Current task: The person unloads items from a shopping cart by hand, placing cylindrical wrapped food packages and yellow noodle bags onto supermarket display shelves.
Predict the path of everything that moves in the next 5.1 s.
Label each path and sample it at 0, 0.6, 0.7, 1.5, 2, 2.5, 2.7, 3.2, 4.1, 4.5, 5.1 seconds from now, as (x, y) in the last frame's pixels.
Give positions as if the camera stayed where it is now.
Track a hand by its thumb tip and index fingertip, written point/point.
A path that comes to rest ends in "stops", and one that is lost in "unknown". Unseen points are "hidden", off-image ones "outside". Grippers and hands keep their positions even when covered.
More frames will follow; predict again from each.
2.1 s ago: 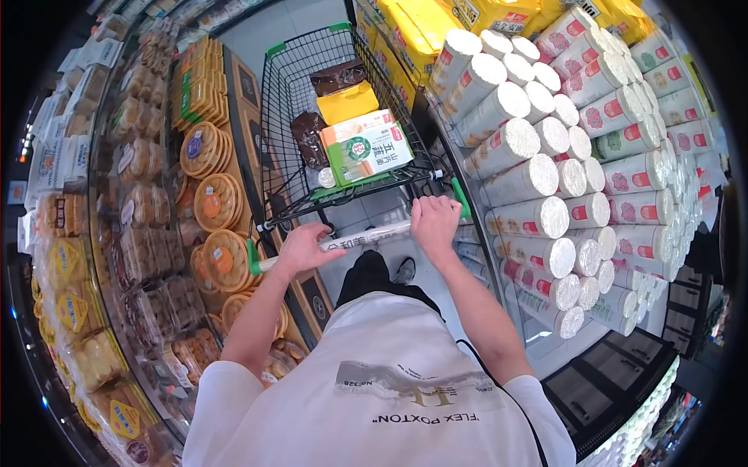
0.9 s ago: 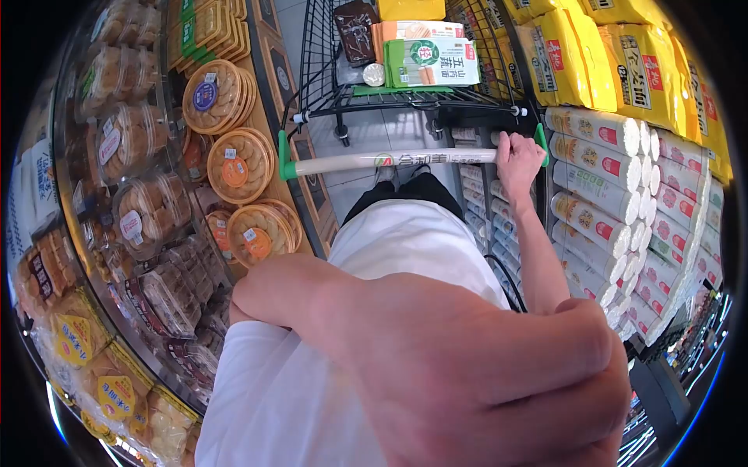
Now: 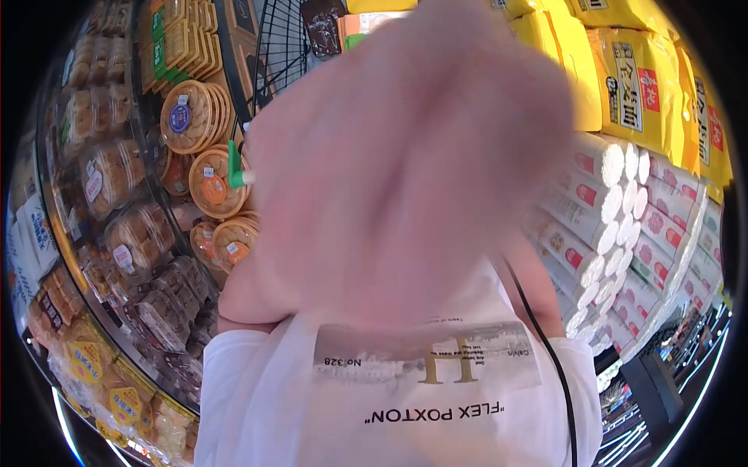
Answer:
black wire shopping cart with green trim: (298, 53) (356, 57) (356, 53) (350, 39) (354, 34) (350, 26) (349, 27) (347, 22) (344, 14) (337, 14) outside
green and white cracker pack: (354, 41) (354, 41) (354, 41) outside (381, 8) outside outside outside outside stops
white noodle roll with green label: (330, 70) (330, 70) (330, 70) (330, 70) (330, 70) (330, 70) (330, 70) (330, 70) (327, 49) (305, 33) outside
left hand: (425, 160)/(420, 154) (313, 123)/(295, 104) (311, 122)/(295, 106) (351, 32)/(350, 13) (360, 40)/(361, 23) (324, 20)/(328, 9) outside outside (330, 46)/(327, 26) (304, 31)/(299, 18) unknown
right hand: (449, 138)/(459, 152) (447, 129)/(460, 139) (446, 128)/(458, 138) (429, 99)/(443, 107) (429, 92)/(442, 101) (429, 91)/(442, 100) (428, 91)/(440, 100) (424, 94)/(436, 100) (417, 74)/(430, 82) (417, 73)/(428, 81) (384, 48)/outside

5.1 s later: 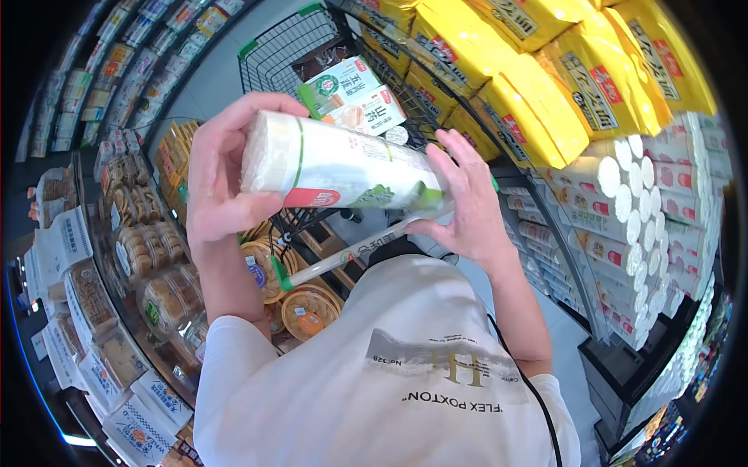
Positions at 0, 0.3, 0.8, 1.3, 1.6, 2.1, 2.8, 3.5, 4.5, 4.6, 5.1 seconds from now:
white noodle roll with green label: (345, 167) (555, 270) (591, 346) (599, 334) (615, 312) (620, 300) (633, 304) (654, 365) (656, 319) stops
left hand: (272, 199)/(301, 107) (588, 262)/(583, 199) (618, 346)/(620, 325) (626, 335)/(628, 312) (642, 314)/(644, 290) (654, 274)/(650, 276) (665, 277)/(659, 280) (672, 388)/(686, 349) (657, 337)/(671, 318) (657, 336)/(671, 317) (655, 337)/(671, 324)
right hand: (417, 223)/(432, 147) (515, 348)/(544, 282) (548, 389)/(578, 357) (567, 378)/(586, 349) (587, 358)/(602, 327) (611, 344)/(603, 308) (623, 355)/(627, 321) (631, 397)/(647, 369) (636, 314)/(630, 307) stops

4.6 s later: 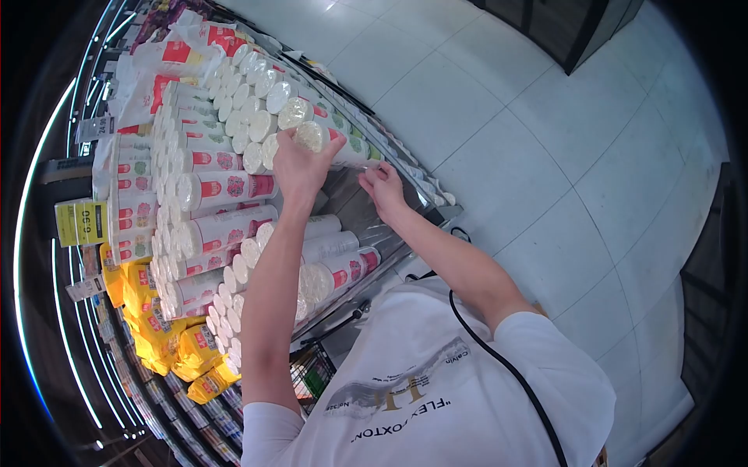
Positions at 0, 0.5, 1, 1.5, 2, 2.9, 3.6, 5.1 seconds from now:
black wire shopping cart with green trim: (311, 376) (311, 376) (311, 376) (311, 376) (291, 426) (328, 422) (334, 418) (333, 426)
white noodle roll with green label: hidden hidden hidden hidden (301, 423) (362, 395) (374, 389) (302, 444)
left hand: (342, 141)/(294, 132) (348, 145)/(303, 117) (304, 307)/(267, 296) (309, 417)/(294, 423) (320, 418)/(320, 423) (368, 397)/(369, 397) (379, 383)/(378, 388) outside/(270, 458)
right hand: (367, 168)/(378, 162) (370, 178)/(381, 161) (379, 215)/(378, 203) (328, 386)/(327, 384) (321, 416)/(312, 412) (354, 405)/(356, 402) (367, 405)/(367, 403) (352, 435)/(312, 417)

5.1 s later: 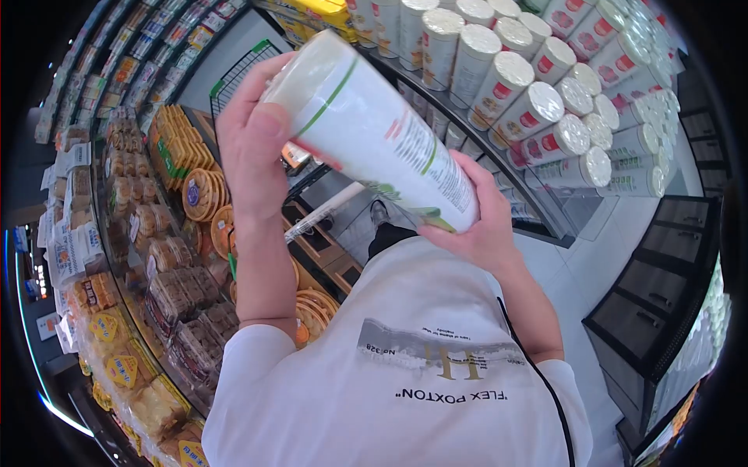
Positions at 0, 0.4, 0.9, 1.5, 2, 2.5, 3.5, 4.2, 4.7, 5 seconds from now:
white noodle roll with green label: (376, 138) (559, 189) (602, 182) (612, 178) (615, 193) (631, 240) (628, 212) (630, 165) (632, 163) (626, 163)
left hand: (270, 114)/(301, 62) (544, 175)/(543, 135) (590, 172)/(566, 103) (613, 181)/(580, 91) (622, 196)/(601, 123) (626, 257)/(619, 142) (628, 243)/(633, 198) (625, 182)/(623, 148) (621, 187)/(618, 141) (556, 254)/(563, 242)
right hand: (421, 231)/(449, 155) (581, 259)/(509, 220) (603, 291)/(552, 214) (587, 278)/(583, 204) (599, 286)/(557, 216) (619, 297)/(549, 263) (607, 249)/(592, 229) (534, 295)/(522, 291) (537, 275)/(528, 271) (516, 249)/(507, 248)

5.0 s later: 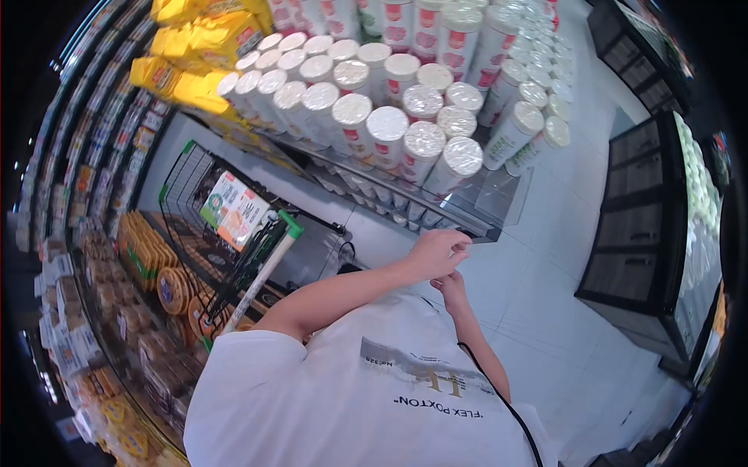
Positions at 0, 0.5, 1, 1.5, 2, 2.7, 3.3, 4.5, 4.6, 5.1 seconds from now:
white noodle roll with pink label: hidden (232, 235) (265, 235) (258, 233) (225, 232) (195, 212) (402, 234) (522, 128) (514, 98) (372, 36)
left hand: (463, 255)/(468, 241) (220, 247)/(219, 248) (272, 237)/(266, 243) (264, 234)/(256, 237) (226, 246)/(222, 238) (130, 205)/(153, 185) (360, 192)/(389, 163) (574, 89)/(560, 27) (568, 31)/outside (385, 16)/outside
right hand: (437, 263)/(431, 266) (284, 232)/(283, 224) (261, 238)/(260, 235) (258, 232)/(258, 229) (254, 228)/(255, 225) (258, 269)/(255, 210) (412, 329)/(432, 272) (498, 222)/(537, 162) (486, 206)/(529, 150) (447, 202)/(481, 167)

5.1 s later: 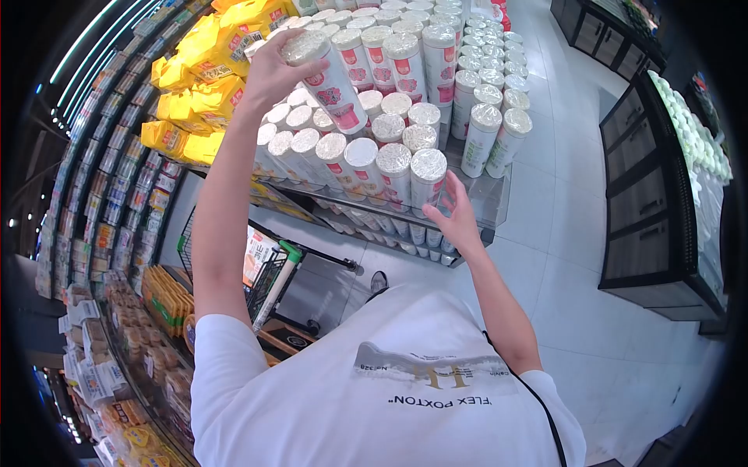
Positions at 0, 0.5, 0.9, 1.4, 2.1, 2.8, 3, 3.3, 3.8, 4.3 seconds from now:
white noodle roll with pink label: (327, 82) (349, 107) (320, 120) stops
white noodle roll with pink label: (275, 257) (275, 257) (275, 257) (275, 257) (275, 257) (281, 256) (279, 254) (264, 253) (203, 259) (266, 251)
left hand: (328, 65)/(305, 35) (353, 112)/(345, 82) (357, 134)/(353, 107) (328, 148)/(315, 135) (239, 261)/(239, 262) (283, 247)/(280, 260) (284, 251)/(279, 261) (267, 261)/(263, 265) (197, 270)/(191, 258) (228, 238)/(223, 219)
right hand: (423, 208)/(449, 171) (421, 209)/(448, 173) (419, 213)/(446, 177) (423, 226)/(443, 196) (326, 258)/(325, 247) (275, 257)/(270, 250) (275, 256)/(271, 250) (274, 255)/(268, 249) (265, 258)/(257, 237) (310, 308)/(304, 254)

